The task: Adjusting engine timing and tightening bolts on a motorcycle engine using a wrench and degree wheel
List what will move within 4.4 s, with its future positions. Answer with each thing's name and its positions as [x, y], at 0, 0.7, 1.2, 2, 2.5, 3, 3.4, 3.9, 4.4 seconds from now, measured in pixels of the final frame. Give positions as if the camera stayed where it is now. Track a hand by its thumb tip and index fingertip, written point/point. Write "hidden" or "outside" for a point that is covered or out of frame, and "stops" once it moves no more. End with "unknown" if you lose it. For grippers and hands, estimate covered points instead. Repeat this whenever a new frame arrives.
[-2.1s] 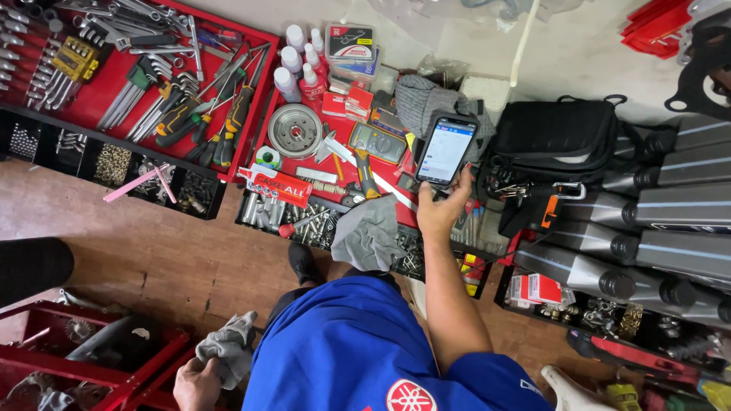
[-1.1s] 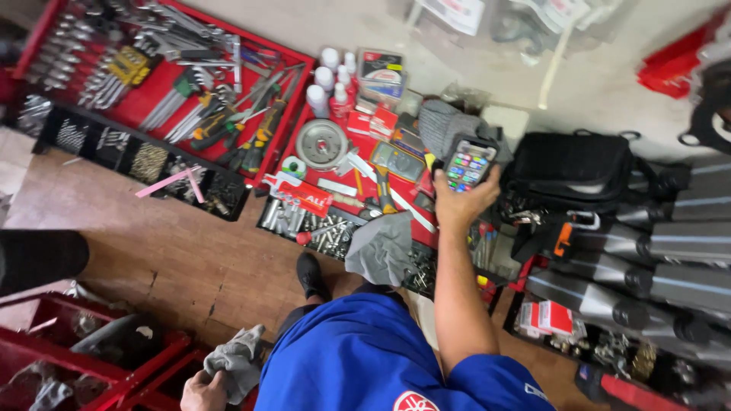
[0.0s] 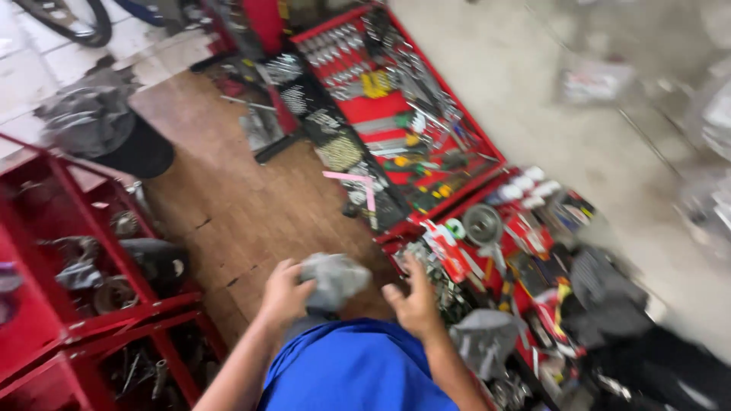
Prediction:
crumpled grey rag: [333, 279] [281, 213] [115, 137] hidden hidden hidden hidden hidden hidden
left hand: [315, 285]/[312, 271] [228, 280]/[229, 281] outside outside outside outside outside outside outside
right hand: [391, 287]/[410, 253] [281, 200]/[285, 182] [151, 122]/[94, 116] unknown

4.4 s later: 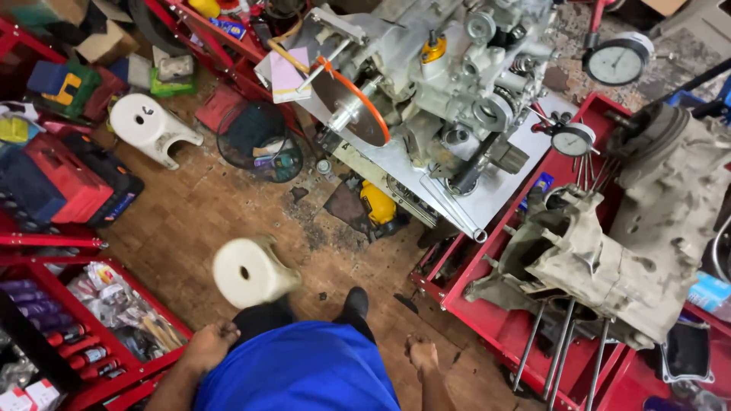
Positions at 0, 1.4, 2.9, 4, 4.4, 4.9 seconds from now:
L-shaped hex key: [442, 207] [442, 207] [442, 207] [442, 207] [443, 203] [413, 196]
left hand: [240, 332]/[238, 333] [212, 191]/[220, 190] [274, 240]/[271, 238] [277, 181]/[278, 181] [279, 213]/[281, 213] [287, 214]/[290, 212]
right hand: [409, 333]/[409, 343] [396, 216]/[403, 213] [334, 376]/[343, 377] [453, 213]/[468, 207] [443, 213]/[454, 208] [416, 199]/[426, 206]

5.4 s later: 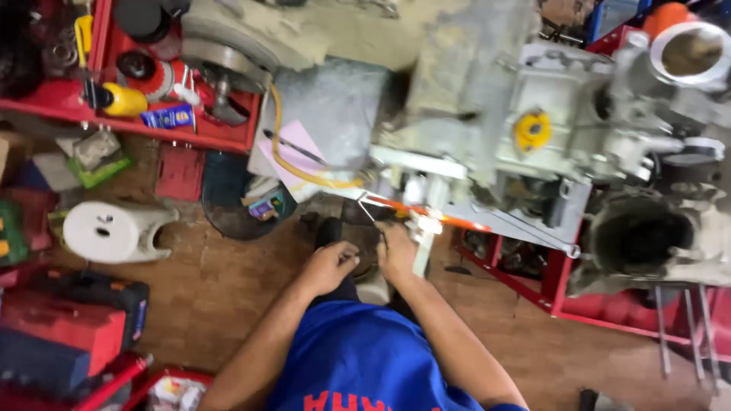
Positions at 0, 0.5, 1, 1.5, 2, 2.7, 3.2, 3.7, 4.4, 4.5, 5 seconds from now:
silver combination wrench: [532, 229] [532, 229] [536, 249] [539, 268] [390, 283] [320, 187] [342, 195] [392, 234] [578, 231] [565, 209] [516, 219]
L-shaped hex key: [369, 211] [343, 161] stops
orange-rimmed degree wheel: [425, 213] [425, 213] [425, 213] [425, 213] [425, 213] [425, 213] [425, 213] [425, 213] [417, 212] [418, 207] [416, 185]
left hand: [358, 260]/[360, 251] [311, 251]/[314, 244] [363, 256]/[361, 255] [403, 258]/[408, 251] [373, 290]/[383, 277] [295, 202]/[294, 185] [315, 208]/[317, 197] [371, 251]/[373, 241] [375, 217]/[378, 187] [368, 212]/[370, 182] [368, 179]/[369, 159]
right hand: [379, 238]/[377, 223] [372, 237]/[374, 223] [514, 250]/[517, 227] [510, 243]/[512, 233] [378, 285]/[376, 278] [457, 259]/[461, 253] [464, 247]/[473, 242] [387, 261]/[401, 234] [558, 270]/[584, 260] [567, 253]/[593, 243] [524, 245]/[538, 229]

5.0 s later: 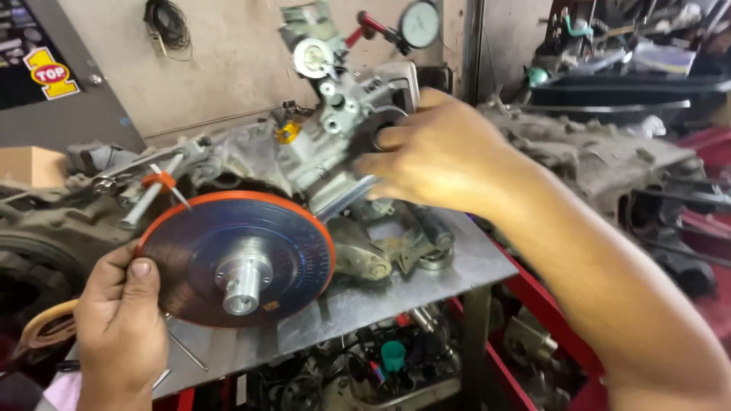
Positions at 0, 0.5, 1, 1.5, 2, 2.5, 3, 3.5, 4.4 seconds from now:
silver combination wrench: [348, 198] [345, 199] [341, 195] [352, 220] [349, 271] [361, 269] [338, 204] [327, 202] [359, 263]
left hand: [144, 263]/[144, 244] [146, 264]/[150, 245] [148, 261]/[154, 239] [158, 243]/[166, 222] [144, 258]/[149, 245] [150, 257]/[150, 237] [147, 257]/[152, 239] [146, 254]/[151, 246] [153, 262]/[146, 247]
right hand: [371, 203]/[361, 174] [370, 211]/[356, 172] [365, 198]/[351, 164] [357, 231]/[354, 202] [360, 282]/[349, 256] [374, 277]/[375, 269] [361, 212]/[361, 203] [339, 217]/[350, 197] [377, 268]/[371, 255]

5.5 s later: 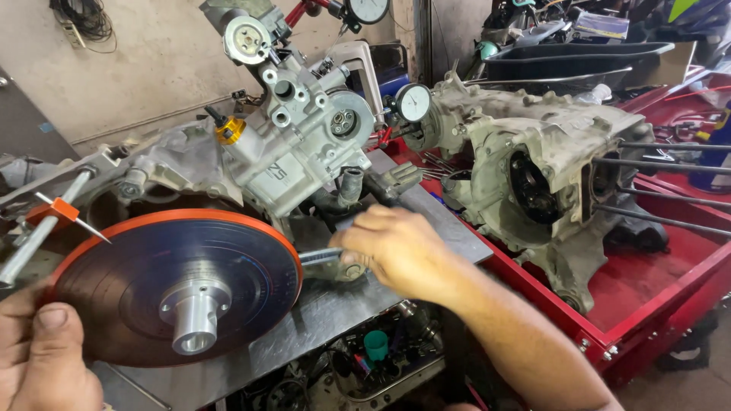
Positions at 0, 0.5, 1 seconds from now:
silver combination wrench: [323, 256] [277, 208] [314, 286]
orange-rimmed degree wheel: [177, 288] [169, 288] [161, 288]
right hand: [340, 257]/[338, 249] [301, 218]/[293, 193] [326, 289]/[329, 284]

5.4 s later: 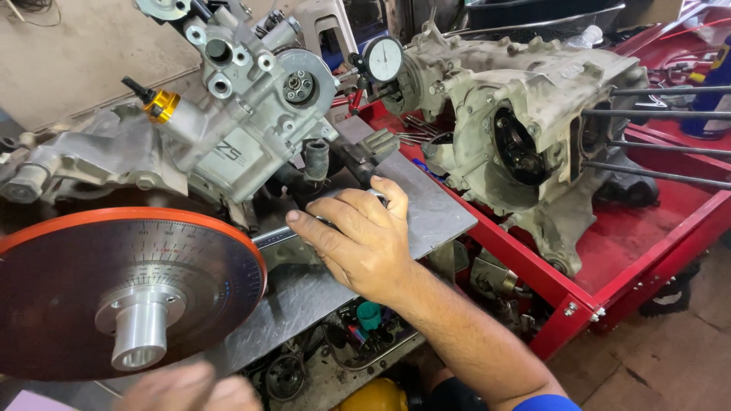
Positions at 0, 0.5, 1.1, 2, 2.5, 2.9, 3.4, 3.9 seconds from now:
silver combination wrench: [280, 234] [310, 222] [309, 226] [314, 225] [325, 223] [328, 225] [328, 231] [340, 217]
L-shaped hex key: hidden [112, 396] [112, 396] [112, 396] [112, 396] outside outside [385, 91]
orange-rimmed degree wheel: [128, 295] [126, 299] [121, 303] [159, 284] [187, 247] [172, 263] [126, 301] [129, 293]
right hand: [308, 225]/[291, 215] [328, 226]/[319, 211] [332, 236]/[313, 226] [340, 239]/[324, 235] outside outside/[109, 407] outside [407, 131]/[397, 120]

